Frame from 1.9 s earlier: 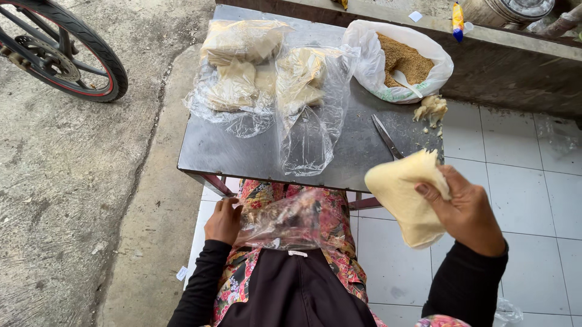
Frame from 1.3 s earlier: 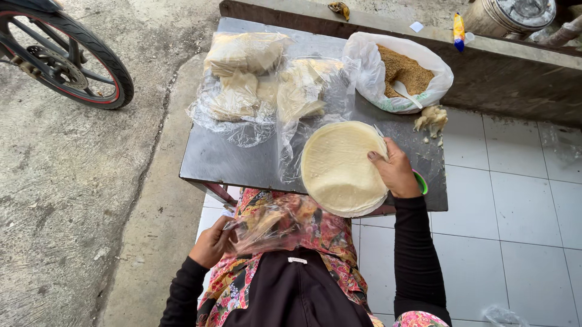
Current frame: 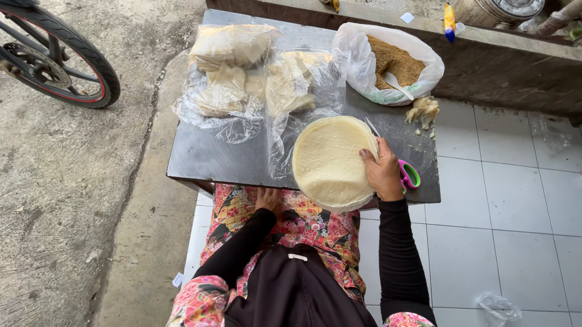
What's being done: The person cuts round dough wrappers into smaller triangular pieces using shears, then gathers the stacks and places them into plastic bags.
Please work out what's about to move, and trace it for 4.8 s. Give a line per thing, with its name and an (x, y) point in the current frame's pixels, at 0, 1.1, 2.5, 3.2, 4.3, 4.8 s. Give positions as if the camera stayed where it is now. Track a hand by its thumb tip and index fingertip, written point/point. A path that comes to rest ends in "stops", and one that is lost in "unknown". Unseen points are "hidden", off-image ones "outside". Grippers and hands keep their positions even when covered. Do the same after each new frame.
stack of round dough wrappers: (334, 163) (332, 160) (341, 166) (330, 158) (331, 181) (350, 116)
clear plastic bag of cut wrappers: (300, 98) (300, 98) (280, 98) (241, 111) stops
left hand: (279, 200)/(281, 187) (291, 195)/(289, 190) (227, 118)/(232, 111) (256, 172)/(254, 165) (306, 193)/(301, 180) (320, 138)/(311, 121)
right hand: (361, 148)/(367, 139) (360, 146)/(364, 135) (365, 155)/(370, 137) (360, 155)/(373, 137) (359, 192)/(359, 184) (379, 144)/(382, 136)

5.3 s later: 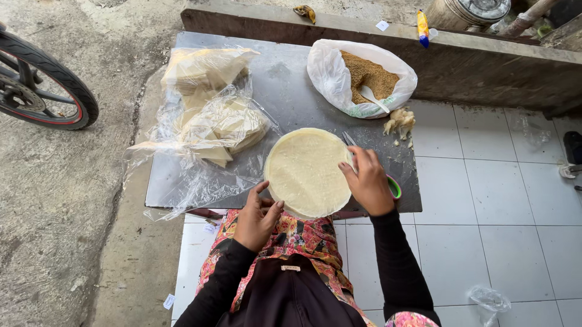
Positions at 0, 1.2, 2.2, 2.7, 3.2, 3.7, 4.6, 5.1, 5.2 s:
thin batch of dough wrappers: hidden hidden hidden (311, 164) (309, 169) (311, 172) (322, 169) (376, 169) (369, 159)
left hand: (281, 202)/(266, 181) (278, 189)/(270, 171) (283, 190)/(276, 176) (288, 197)/(283, 178) (281, 173)/(297, 173) (293, 185)/(293, 173) (311, 169)/(308, 152) (389, 147)/(381, 143) (366, 136)/(366, 134)
right hand: (342, 164)/(352, 147) (336, 142)/(342, 129) (304, 211)/(307, 187) (332, 169)/(336, 163) (308, 196)/(309, 190) (303, 208)/(308, 195) (350, 203)/(363, 172) (385, 213)/(388, 201) (392, 214)/(395, 205)

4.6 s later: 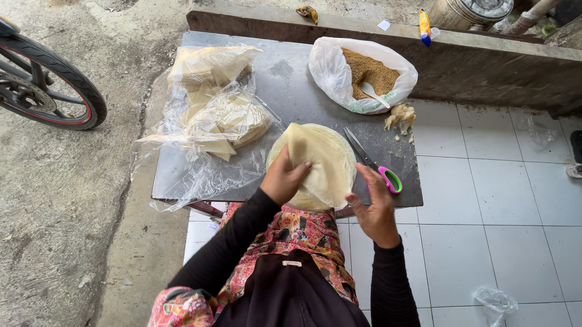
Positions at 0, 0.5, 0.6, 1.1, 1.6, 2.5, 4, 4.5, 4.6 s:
pink and green scissors: (375, 165) (375, 165) (375, 165) (375, 165) (377, 168) (344, 280) (305, 247) stops
thin batch of dough wrappers: (320, 164) (372, 163) (365, 153) (313, 170) (310, 174) (310, 171) (311, 180) stops
left hand: (310, 164)/(306, 148) (385, 141)/(377, 137) (362, 130)/(363, 128) (290, 172)/(286, 162) (291, 194)/(290, 181) (306, 193)/(309, 189) (299, 208)/(302, 206) stops
right hand: (348, 197)/(361, 167) (383, 207)/(387, 195) (390, 208)/(393, 199) (384, 193)/(391, 181) (380, 193)/(386, 178) (360, 312)/(330, 274) (307, 269)/(303, 241) (308, 265)/(301, 247) (306, 264)/(301, 249)

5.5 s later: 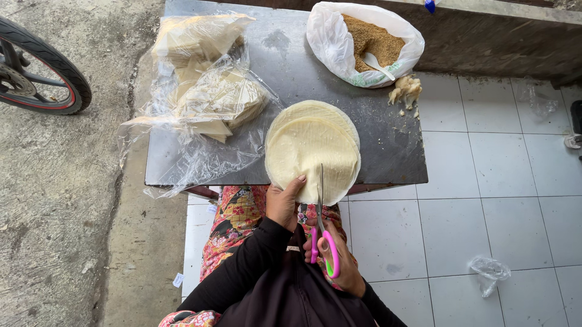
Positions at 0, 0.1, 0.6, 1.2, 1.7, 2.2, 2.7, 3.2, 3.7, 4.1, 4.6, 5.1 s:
pink and green scissors: (321, 225) (320, 223) (319, 220) (321, 216) (319, 210) (317, 214) (317, 213) (325, 211) (336, 205) (334, 203) (334, 204) (335, 191)
left hand: (302, 178)/(300, 171) (302, 179)/(300, 171) (303, 179)/(302, 172) (301, 178)/(300, 171) (302, 177)/(302, 172) (283, 173)/(266, 180) (311, 138)/(298, 114) (312, 129)/(306, 120) (308, 149)/(307, 117) (308, 145)/(308, 117) (308, 145)/(312, 118) (310, 145)/(314, 118)
right hand: (323, 237)/(309, 223) (322, 235)/(310, 220) (319, 229)/(306, 225) (327, 225)/(308, 221) (321, 218)/(307, 214) (315, 220)/(303, 216) (313, 221)/(305, 216) (323, 220)/(313, 214) (339, 216)/(325, 211) (334, 214)/(324, 209) (335, 214)/(327, 207) (337, 199)/(328, 194)

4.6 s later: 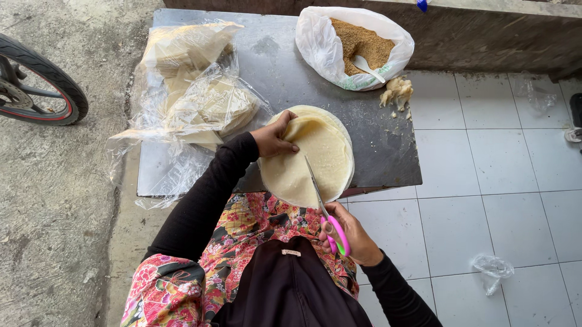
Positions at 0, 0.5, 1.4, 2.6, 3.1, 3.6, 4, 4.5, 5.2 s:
pink and green scissors: (324, 210) (324, 196) (320, 191) (314, 178) (311, 171) (306, 163) (307, 160) (306, 158) (352, 172)
thin batch of dough wrappers: (306, 161) (303, 160) (300, 159) (296, 159) (295, 157) (294, 156) (295, 155) (294, 157) (260, 163)
left hand: (297, 150)/(300, 123) (298, 151)/(302, 123) (297, 159)/(303, 122) (295, 144)/(292, 120) (289, 129)/(294, 127) (289, 130)/(296, 128) (290, 130)/(296, 129) (290, 130)/(297, 128) (273, 128)/(271, 124)
right hand: (325, 220)/(317, 213) (325, 205)/(318, 199) (321, 202)/(315, 195) (308, 188)/(309, 185) (309, 180)/(306, 180) (302, 171)/(302, 173) (304, 168)/(303, 169) (301, 166)/(304, 166) (351, 180)/(345, 171)

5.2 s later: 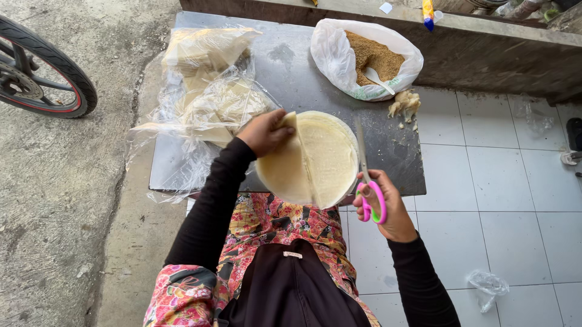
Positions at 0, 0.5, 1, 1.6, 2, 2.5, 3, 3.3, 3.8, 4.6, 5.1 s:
pink and green scissors: (366, 178) (388, 203) (381, 208) (376, 216) (375, 215) (379, 217) (385, 215) (359, 234) (336, 234) (340, 205) (339, 205)
thin batch of dough wrappers: (283, 162) (258, 156) (251, 135) stops
half-round stack of dough wrappers: (327, 162) (327, 162) (336, 166) (332, 167) (333, 167) (362, 160) (327, 164) (321, 165) stops
left hand: (290, 131)/(288, 127) (260, 110)/(259, 102) (324, 148)/(331, 121) (323, 151)/(327, 129) (322, 148)/(324, 136) (348, 145)/(347, 137) (309, 172)/(300, 150) (296, 164)/(287, 150) (295, 168)/(290, 151) (300, 185)/(286, 142) (299, 185)/(285, 141)
right hand: (366, 186)/(359, 177) (387, 209)/(379, 202) (377, 216)/(372, 208) (372, 222)/(368, 214) (370, 223)/(366, 215) (376, 223)/(371, 214) (381, 224)/(375, 214) (363, 247)/(347, 229) (345, 246)/(323, 242) (338, 220)/(332, 213) (337, 219)/(336, 215)

